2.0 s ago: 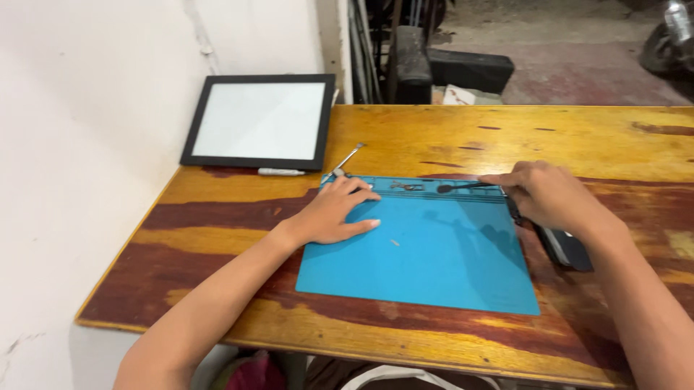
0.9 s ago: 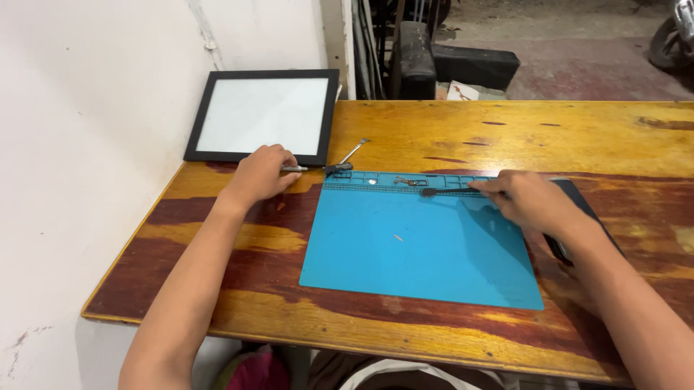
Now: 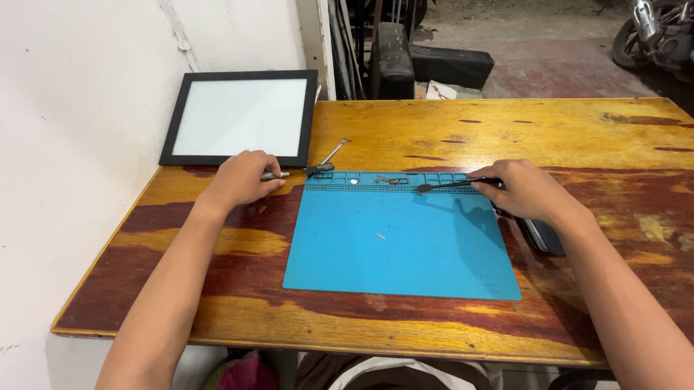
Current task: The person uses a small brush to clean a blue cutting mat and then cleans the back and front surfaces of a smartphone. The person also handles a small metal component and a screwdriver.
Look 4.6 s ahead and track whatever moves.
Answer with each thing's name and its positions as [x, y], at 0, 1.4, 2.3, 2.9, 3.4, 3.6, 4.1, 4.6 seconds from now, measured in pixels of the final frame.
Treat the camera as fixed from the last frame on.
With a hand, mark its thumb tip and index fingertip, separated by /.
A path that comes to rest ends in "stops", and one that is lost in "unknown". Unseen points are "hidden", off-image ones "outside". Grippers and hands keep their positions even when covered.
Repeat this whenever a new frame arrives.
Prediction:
small black brush: [464, 183] [480, 185] [575, 148] [553, 157] [573, 120] [515, 117] [439, 164] [426, 167]
dark phone back cover with white sticker: [542, 230] [542, 230] [542, 230] [542, 230] [552, 190] [489, 194] [404, 235] [363, 203]
small black phone component plate: hidden [500, 198] [571, 174] [593, 198] stops
silver precision screwdriver: [270, 175] [280, 172] [287, 171] [287, 171] [273, 172] [266, 172] stops
left hand: [282, 182]/[275, 176] [312, 215]/[291, 161] [314, 213]/[294, 162] [314, 213]/[294, 162] [320, 203]/[301, 160] [351, 202]/[346, 174] [358, 195]/[418, 216] [323, 166]/[386, 175]
right hand: [478, 187]/[477, 177] [500, 188]/[469, 177] [577, 165]/[591, 171] [543, 175]/[557, 182] [557, 146]/[554, 153] [498, 147]/[496, 154] [413, 186]/[407, 197] [440, 174]/[439, 184]

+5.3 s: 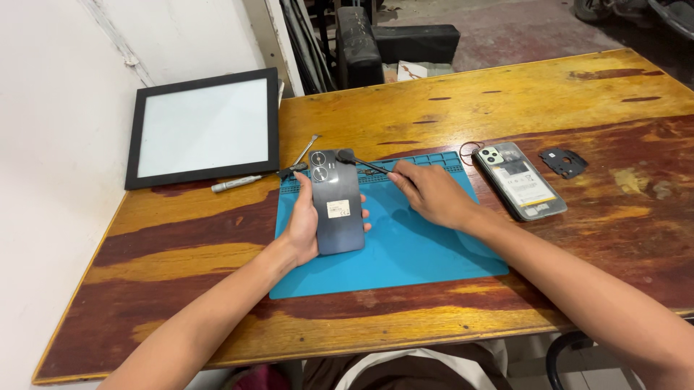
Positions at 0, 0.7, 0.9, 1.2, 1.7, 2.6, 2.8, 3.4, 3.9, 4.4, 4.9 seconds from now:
small black brush: [382, 170] [401, 191] [399, 162] [387, 178] [390, 217] [392, 207] [395, 220] [387, 229] [382, 226] [373, 212] [361, 200]
left hand: [298, 170]/[361, 195] [295, 172]/[357, 183] [299, 170]/[363, 191] [304, 170]/[363, 187] [311, 173]/[355, 185] [340, 191]/[334, 177] [338, 193]/[333, 176] [338, 194]/[333, 176] [321, 174]/[341, 171] [287, 168]/[332, 155] [284, 167]/[329, 155]
right hand: [390, 177]/[397, 181] [401, 202]/[410, 208] [408, 168]/[412, 175] [395, 184]/[398, 188] [400, 220]/[399, 221] [397, 208]/[413, 215] [400, 222]/[419, 228] [393, 229]/[421, 233] [387, 230]/[409, 233] [379, 217]/[397, 222] [367, 203]/[379, 210]

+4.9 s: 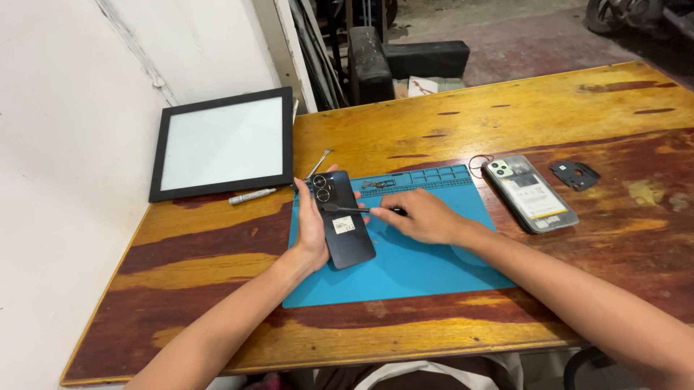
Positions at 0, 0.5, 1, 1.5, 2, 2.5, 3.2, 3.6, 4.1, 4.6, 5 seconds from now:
small black brush: [369, 210] [377, 226] [372, 245] [379, 245] [392, 203] [379, 218] [369, 203] [390, 194] [388, 221] [394, 196] [402, 202]
dark phone back cover with white sticker: [342, 219] [342, 221] [342, 221] [343, 222] [341, 239] [328, 247] [330, 244] stops
left hand: [294, 179]/[337, 166] [292, 178]/[339, 168] [292, 174]/[357, 189] [297, 175]/[350, 172] [322, 176]/[377, 204] [322, 181]/[372, 220] [315, 177]/[369, 211] [310, 177]/[370, 199] [306, 174]/[371, 197] [311, 177]/[367, 203] [304, 177]/[368, 196]
right hand: [374, 213]/[386, 220] [377, 232]/[402, 234] [381, 241]/[402, 245] [384, 244]/[401, 248] [398, 209]/[406, 208] [387, 223]/[397, 217] [375, 210]/[385, 210] [399, 198]/[409, 197] [393, 223]/[415, 217] [397, 199]/[423, 205] [404, 207]/[435, 211]

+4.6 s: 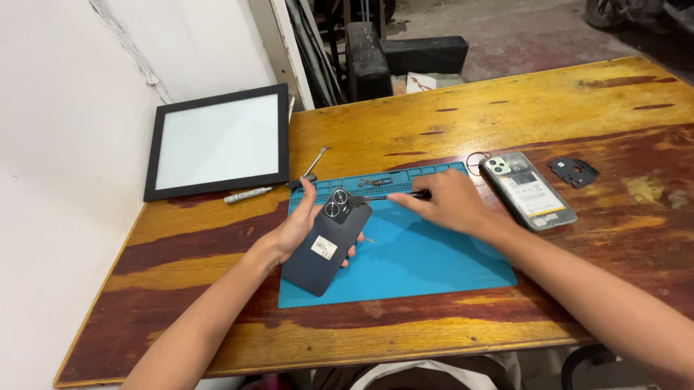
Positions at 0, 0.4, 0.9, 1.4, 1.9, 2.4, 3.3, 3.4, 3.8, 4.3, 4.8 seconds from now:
small black brush: [390, 196] [399, 202] [363, 259] [353, 236] [356, 221] [347, 247] [381, 200] [377, 198] [357, 213] [368, 209] [386, 176]
dark phone back cover with white sticker: [326, 242] [325, 241] [327, 243] [326, 238] [326, 235] [324, 227] [327, 239] [327, 242] [328, 240] [325, 236] [327, 234]
left hand: [306, 177]/[364, 204] [299, 178]/[364, 196] [300, 180]/[366, 198] [290, 176]/[358, 192] [290, 177]/[357, 186] [285, 179]/[346, 176] [309, 184]/[360, 198] [310, 183]/[360, 204] [295, 180]/[365, 193] [291, 180]/[359, 186] [292, 179]/[360, 188]
right hand: [394, 199]/[420, 205] [401, 207]/[432, 211] [365, 265]/[392, 252] [364, 242]/[383, 239] [382, 245]/[357, 223] [376, 266]/[351, 252] [393, 212]/[382, 199] [387, 209]/[376, 195] [374, 229]/[356, 207] [382, 225]/[371, 207] [398, 200]/[388, 184]

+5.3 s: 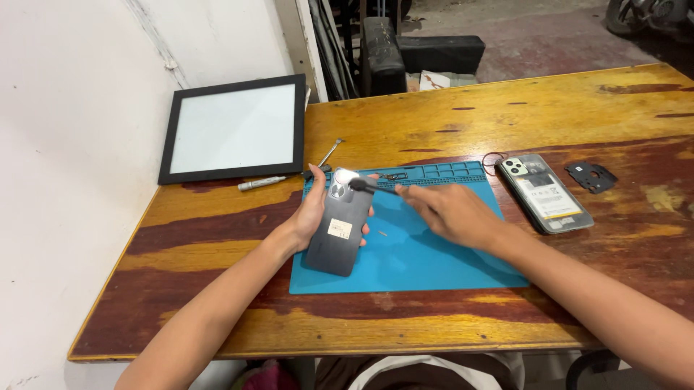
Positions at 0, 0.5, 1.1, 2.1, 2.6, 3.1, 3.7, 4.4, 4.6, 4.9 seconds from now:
small black brush: [396, 192] [386, 211] [377, 215] [393, 191] [379, 191] [395, 198] [400, 214] [408, 194] [413, 189] [370, 228]
dark phone back cover with white sticker: [340, 222] [342, 224] [341, 223] [343, 225] [345, 225] [342, 224] [344, 224] [341, 221] [338, 214] [317, 197]
left hand: [312, 163]/[374, 176] [315, 166]/[375, 177] [310, 167]/[373, 177] [313, 167]/[375, 176] [314, 166]/[379, 177] [313, 165]/[375, 174] [312, 165]/[373, 175] [314, 167]/[370, 174] [305, 161]/[365, 171] [278, 151]/[338, 155]
right hand: [410, 210]/[398, 194] [402, 219]/[390, 207] [392, 228]/[382, 214] [402, 202]/[396, 188] [391, 210]/[382, 194] [410, 205]/[401, 193] [415, 217]/[401, 206] [421, 210]/[411, 200] [423, 205]/[422, 195] [386, 241]/[386, 230]

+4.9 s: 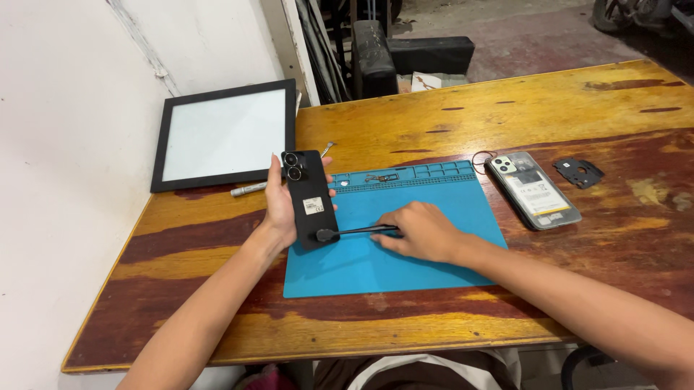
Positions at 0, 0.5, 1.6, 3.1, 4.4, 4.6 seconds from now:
small black brush: [364, 230] [369, 232] [433, 158] [406, 233] stops
dark phone back cover with white sticker: [310, 200] [311, 199] [350, 199] [329, 257] stops
left hand: [271, 156]/[330, 158] [279, 153]/[328, 160] [348, 196]/[332, 158] [360, 231]/[358, 243] [362, 234]/[353, 248] [362, 234]/[353, 248]
right hand: [380, 242]/[380, 232] [390, 236]/[388, 227] [440, 169]/[450, 169] [410, 239]/[437, 230] [413, 236]/[450, 230] [413, 238]/[447, 232]

